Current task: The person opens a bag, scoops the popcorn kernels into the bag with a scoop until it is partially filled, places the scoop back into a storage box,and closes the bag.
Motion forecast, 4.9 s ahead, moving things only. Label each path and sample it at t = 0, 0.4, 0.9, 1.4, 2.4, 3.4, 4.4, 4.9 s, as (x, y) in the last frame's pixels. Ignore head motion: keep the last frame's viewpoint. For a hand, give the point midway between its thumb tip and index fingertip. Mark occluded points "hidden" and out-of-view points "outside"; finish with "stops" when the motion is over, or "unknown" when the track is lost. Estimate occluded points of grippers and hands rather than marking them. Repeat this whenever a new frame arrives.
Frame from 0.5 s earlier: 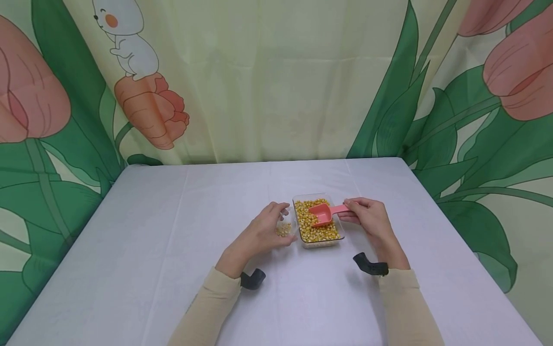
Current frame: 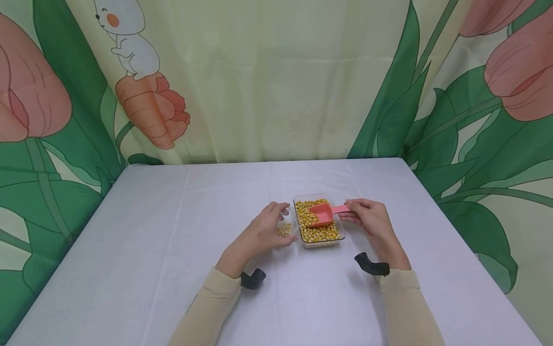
pink plastic scoop: (325, 213) (326, 212) (327, 211) (328, 208) (317, 208) (310, 206) (319, 200) (327, 198)
right hand: (351, 201) (352, 200) (355, 199) (357, 197) (345, 194) (339, 190) (352, 186) (360, 185)

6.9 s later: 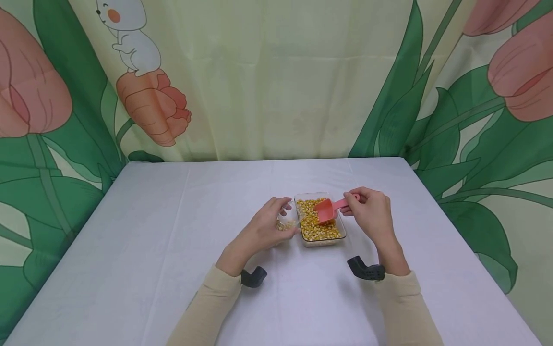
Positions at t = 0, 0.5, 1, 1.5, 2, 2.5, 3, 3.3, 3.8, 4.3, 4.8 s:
pink plastic scoop: (329, 210) (328, 211) (326, 211) (325, 211) (326, 211) (326, 210) (326, 208) (327, 207) (328, 203) (326, 202) (319, 204)

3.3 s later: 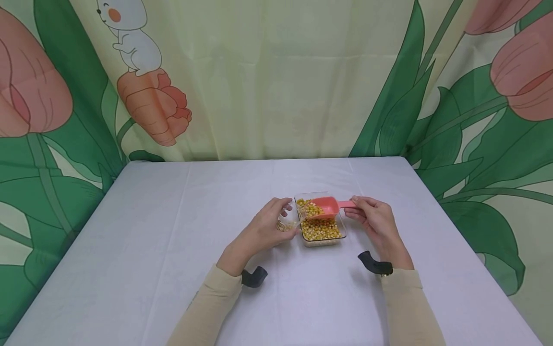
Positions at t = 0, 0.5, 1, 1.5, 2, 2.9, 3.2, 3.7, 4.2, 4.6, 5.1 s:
pink plastic scoop: (328, 207) (329, 203) (327, 202) (320, 204) (314, 207) (312, 208) (316, 206) (329, 199) (335, 201) (335, 201) (330, 204)
right hand: (358, 196) (359, 193) (356, 190) (348, 191) (344, 191) (341, 191) (346, 190) (362, 185) (360, 187) (354, 189) (347, 192)

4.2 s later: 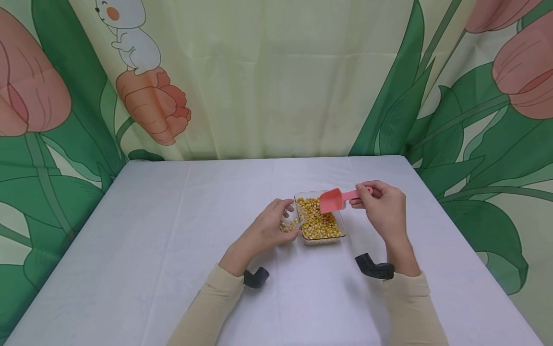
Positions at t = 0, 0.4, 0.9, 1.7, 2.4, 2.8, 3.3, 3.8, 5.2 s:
pink plastic scoop: (335, 200) (335, 201) (330, 203) (328, 206) (322, 210) (322, 210) (322, 211) (323, 208) (325, 202)
right hand: (360, 186) (354, 189) (347, 191) (347, 193) (347, 197) (349, 198) (350, 199) (352, 198) (354, 190)

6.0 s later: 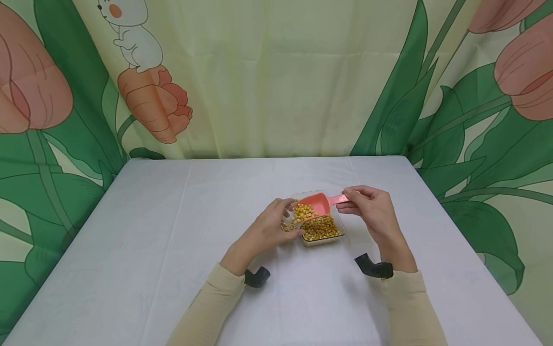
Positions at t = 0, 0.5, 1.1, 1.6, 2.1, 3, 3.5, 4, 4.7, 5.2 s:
pink plastic scoop: (317, 205) (312, 208) (314, 208) (322, 204) (332, 206) (336, 214) (333, 217) (329, 219) stops
right hand: (347, 191) (341, 192) (344, 192) (354, 187) (361, 189) (355, 196) (351, 200) stops

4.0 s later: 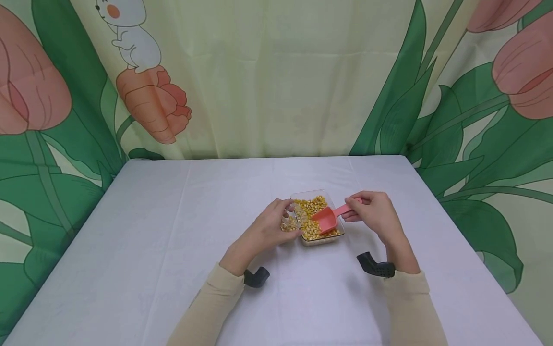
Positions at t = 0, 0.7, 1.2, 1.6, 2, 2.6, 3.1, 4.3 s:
pink plastic scoop: (328, 218) (326, 219) (326, 219) (327, 217) (327, 215) (330, 211) (331, 207) (315, 207)
right hand: (351, 201) (349, 204) (350, 203) (352, 202) (353, 201) (357, 199) (358, 194) (344, 191)

